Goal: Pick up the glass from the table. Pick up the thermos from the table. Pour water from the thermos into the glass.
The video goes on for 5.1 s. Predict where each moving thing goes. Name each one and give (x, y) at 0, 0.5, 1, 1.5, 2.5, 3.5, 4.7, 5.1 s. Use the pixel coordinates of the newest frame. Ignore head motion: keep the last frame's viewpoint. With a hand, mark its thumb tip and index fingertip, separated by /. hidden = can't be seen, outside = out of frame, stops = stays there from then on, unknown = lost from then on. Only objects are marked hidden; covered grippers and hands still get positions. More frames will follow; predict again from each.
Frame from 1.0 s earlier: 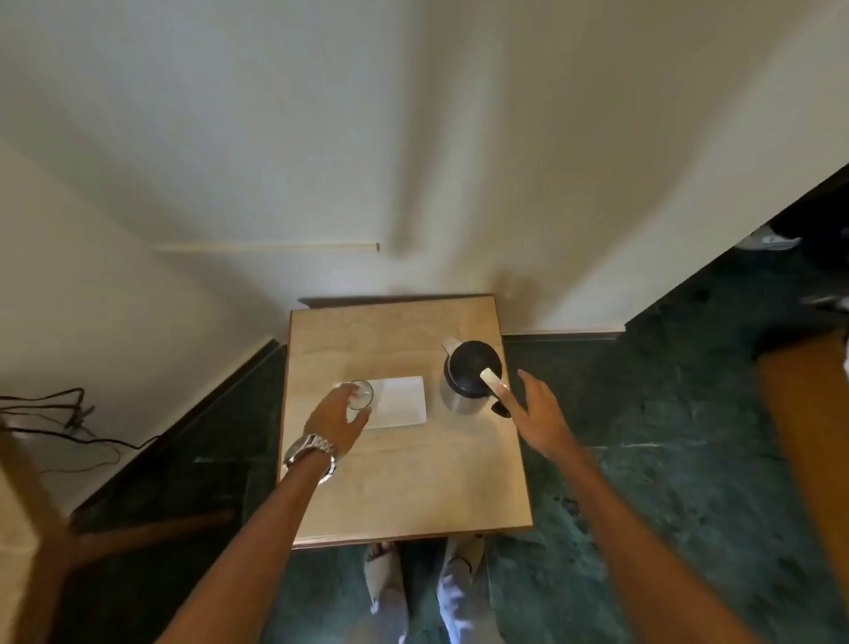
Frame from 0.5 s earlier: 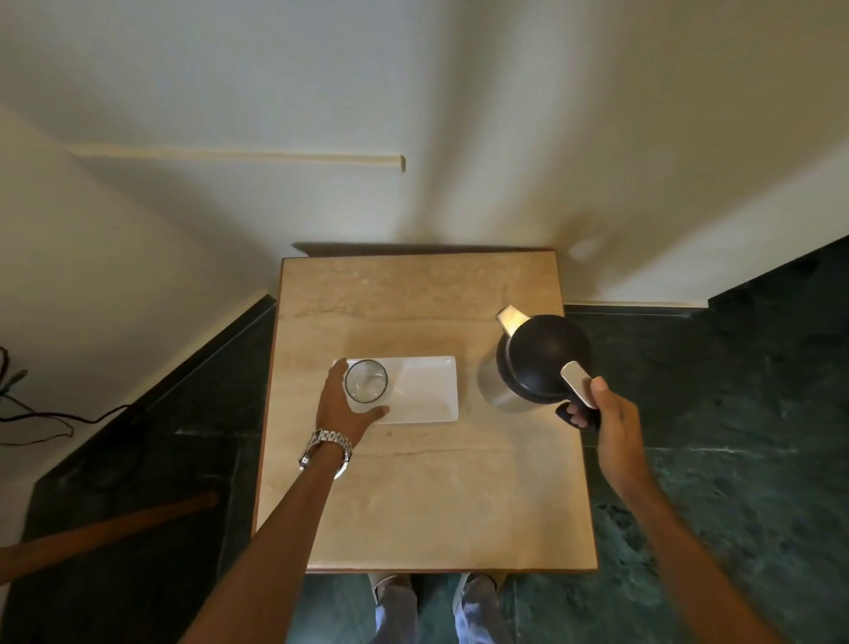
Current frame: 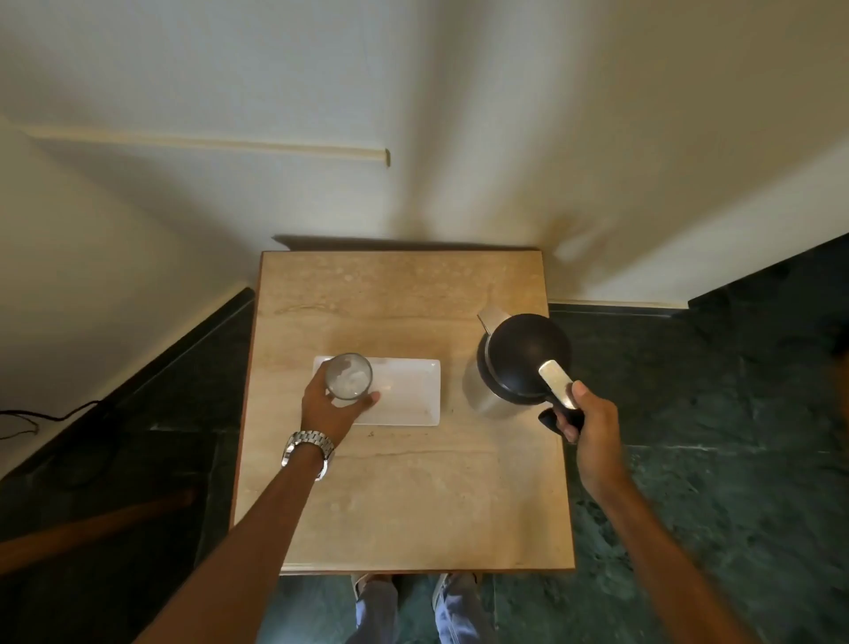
clear drinking glass: (349, 378) (364, 428) outside outside outside outside outside outside
steel thermos with black lid: (517, 365) (566, 506) hidden hidden hidden hidden hidden hidden
left hand: (378, 397)/(352, 367) (405, 490)/(359, 392) outside/(321, 542) outside/(247, 603) outside/(299, 522) outside/(321, 581) outside outside
right hand: (571, 388)/(553, 402) (671, 538)/(672, 604) unknown

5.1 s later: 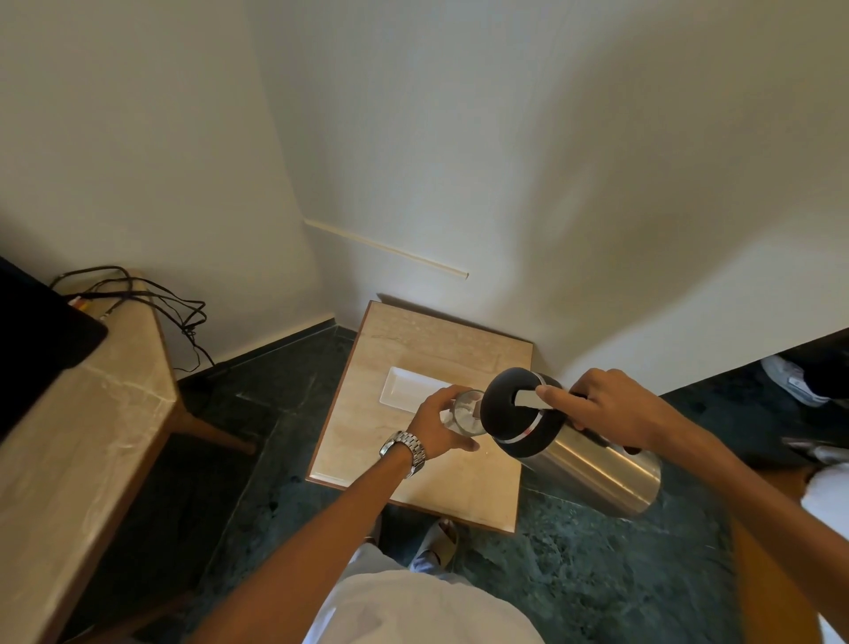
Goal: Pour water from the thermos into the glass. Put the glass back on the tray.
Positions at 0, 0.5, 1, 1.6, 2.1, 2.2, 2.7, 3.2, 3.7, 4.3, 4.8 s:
clear drinking glass: (464, 413) (461, 416) (457, 422) (459, 424) (459, 422) (460, 421) (463, 420) (466, 411) (457, 380) (424, 381) (416, 384)
steel thermos with black lid: (568, 442) (568, 449) (566, 457) (571, 463) (570, 457) (571, 457) (574, 454) (569, 441) (554, 405) (517, 377) (510, 381)
left hand: (481, 442)/(469, 396) (478, 446)/(467, 398) (473, 454)/(463, 405) (475, 458)/(463, 407) (476, 454)/(465, 404) (477, 453)/(466, 404) (481, 451)/(469, 403) (483, 439)/(470, 393) (472, 409)/(462, 369) (433, 400)/(426, 373) (425, 400)/(419, 377)
right hand: (543, 388)/(571, 424) (541, 392)/(567, 426) (536, 400)/(563, 433) (537, 403)/(566, 439) (533, 395)/(566, 431) (534, 397)/(565, 430) (540, 395)/(567, 429) (553, 385)/(577, 422) (596, 382)/(602, 431) (545, 390)/(533, 405) (534, 397)/(523, 405)

